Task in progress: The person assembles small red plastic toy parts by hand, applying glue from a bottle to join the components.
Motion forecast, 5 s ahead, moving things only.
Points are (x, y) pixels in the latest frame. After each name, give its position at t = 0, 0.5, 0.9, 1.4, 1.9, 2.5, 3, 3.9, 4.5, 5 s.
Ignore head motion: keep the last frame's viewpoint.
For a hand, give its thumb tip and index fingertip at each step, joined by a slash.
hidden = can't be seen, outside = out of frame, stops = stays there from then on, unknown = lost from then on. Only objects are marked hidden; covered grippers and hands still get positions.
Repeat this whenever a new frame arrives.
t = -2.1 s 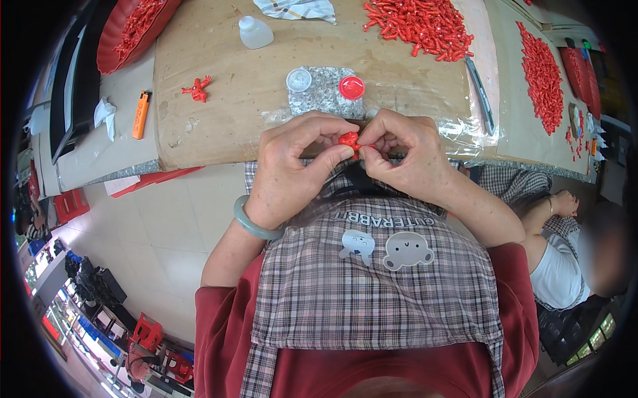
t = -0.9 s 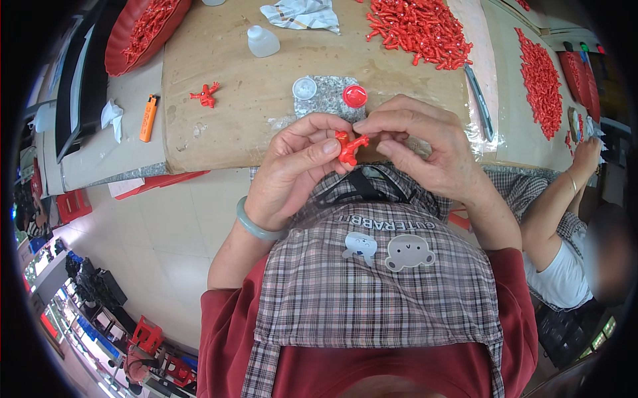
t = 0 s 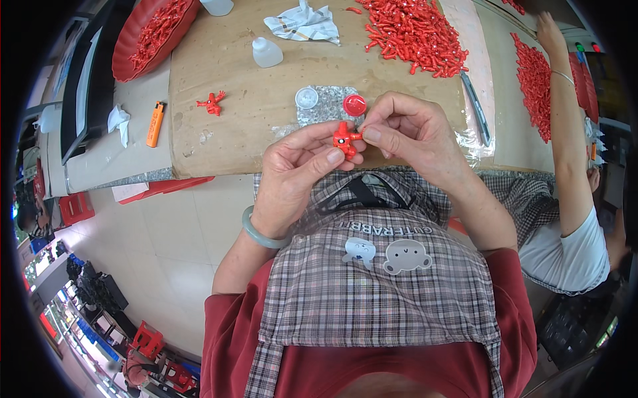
small red plastic toy figure: (345, 140) (349, 142) (350, 146) (353, 143) (355, 149) (352, 145) (354, 145) (350, 145) (351, 144) (352, 154)
left hand: (338, 151)/(347, 122) (342, 150)/(347, 126) (333, 145)/(351, 132) (348, 154)/(350, 131) (353, 162)/(351, 140) (349, 156)/(351, 135) (344, 151)/(350, 136) (346, 155)/(345, 138) (349, 154)/(346, 140) (350, 161)/(348, 144)
right hand: (367, 134)/(362, 130) (366, 139)/(365, 132) (370, 133)/(365, 132) (369, 142)/(368, 132) (371, 148)/(372, 142) (384, 124)/(363, 136) (373, 131)/(369, 156) (362, 146)/(368, 154) (360, 144)/(372, 151) (363, 157)/(375, 158)

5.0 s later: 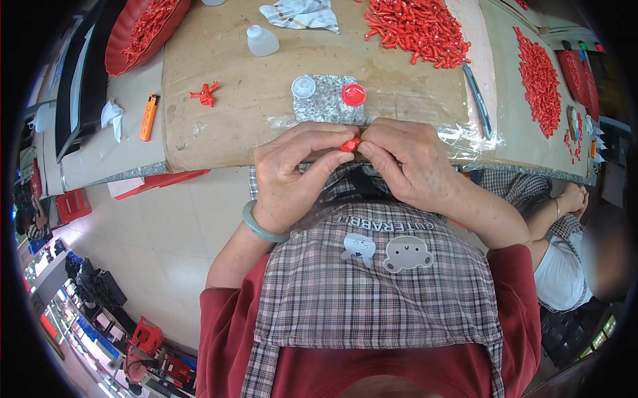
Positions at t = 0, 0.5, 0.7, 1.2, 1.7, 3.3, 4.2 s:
left hand: (348, 153)/(347, 135) (347, 154)/(346, 139) (346, 152)/(345, 137) (349, 156)/(350, 134) (337, 150)/(349, 129) (353, 163)/(354, 136) (353, 165)/(352, 139)
right hand: (362, 149)/(374, 150) (359, 151)/(374, 153) (360, 149)/(373, 150) (364, 142)/(375, 153) (377, 135)/(368, 124) (371, 151)/(369, 145) (368, 154)/(370, 146)

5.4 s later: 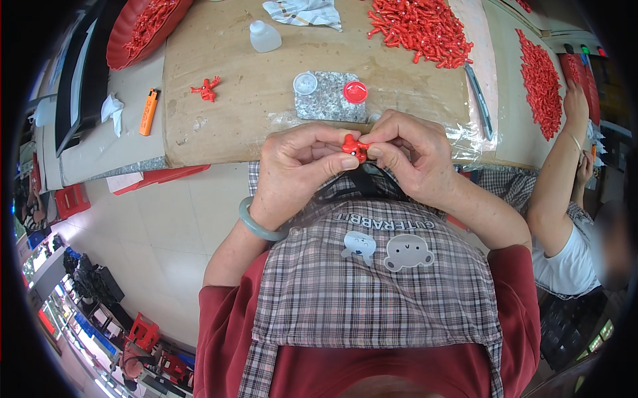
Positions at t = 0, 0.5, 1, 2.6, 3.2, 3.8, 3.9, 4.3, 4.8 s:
small red plastic toy figure: hidden (354, 148) (353, 148) (343, 129) (311, 127) (271, 121) (271, 121) (285, 118) (305, 119)
translucent glue bottle with nozzle: (265, 37) (265, 37) (265, 37) (265, 37) (265, 37) (271, 36) (274, 34) (347, 55) (379, 100)

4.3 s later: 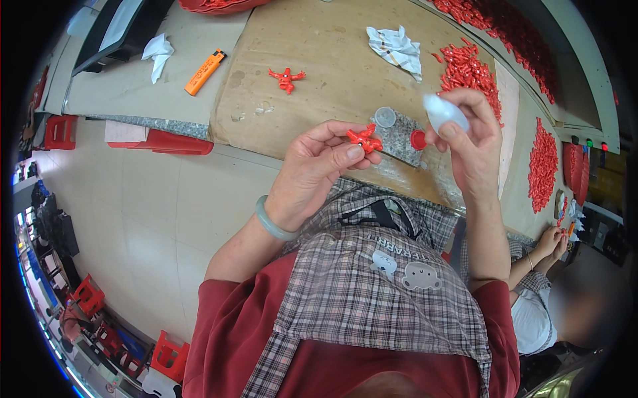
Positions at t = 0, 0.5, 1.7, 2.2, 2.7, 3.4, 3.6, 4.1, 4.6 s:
small red plastic toy figure: (365, 139) (382, 147) (388, 151) (388, 151) (385, 149) (380, 145) (372, 143) (371, 147) (388, 162)
translucent glue bottle with nozzle: (446, 115) (466, 160) (459, 172) (459, 173) (459, 174) (475, 141) (447, 98) (375, 61) (375, 61)
left hand: (353, 145)/(366, 127) (376, 158)/(382, 136) (381, 159)/(388, 140) (382, 160)/(389, 141) unknown
right hand: (443, 125)/(439, 94) (462, 166)/(478, 124) (449, 182)/(480, 127) (447, 185)/(477, 134) (443, 182)/(475, 138) (474, 146)/(482, 120) (435, 105)/(442, 79) (381, 69)/(388, 46) (409, 173)/(411, 151)

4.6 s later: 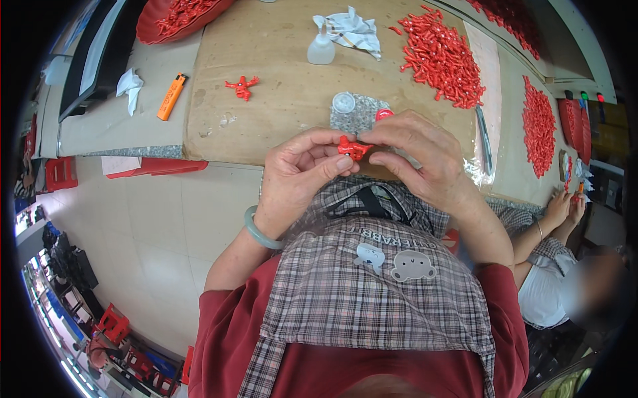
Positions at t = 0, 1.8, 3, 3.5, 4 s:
small red plastic toy figure: (352, 149) (364, 169) stops
left hand: (345, 161)/(347, 136) (359, 180)/(362, 161) (361, 180)/(364, 165) stops
right hand: (376, 157)/(371, 134) (375, 178)/(380, 165) (378, 181)/(383, 169) unknown

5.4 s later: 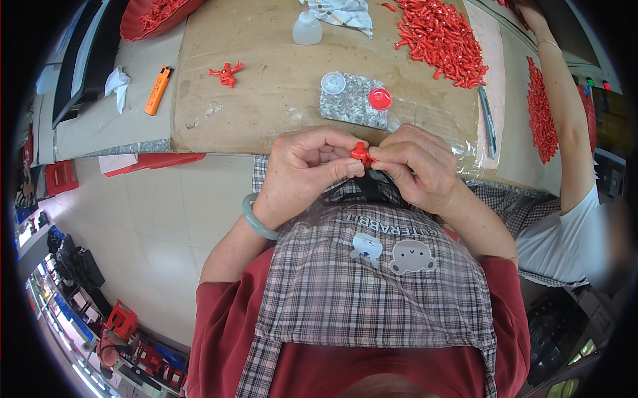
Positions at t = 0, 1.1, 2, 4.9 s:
left hand: (356, 164)/(358, 147) (353, 160)/(362, 140) (345, 156)/(359, 127) (358, 152)/(367, 129)

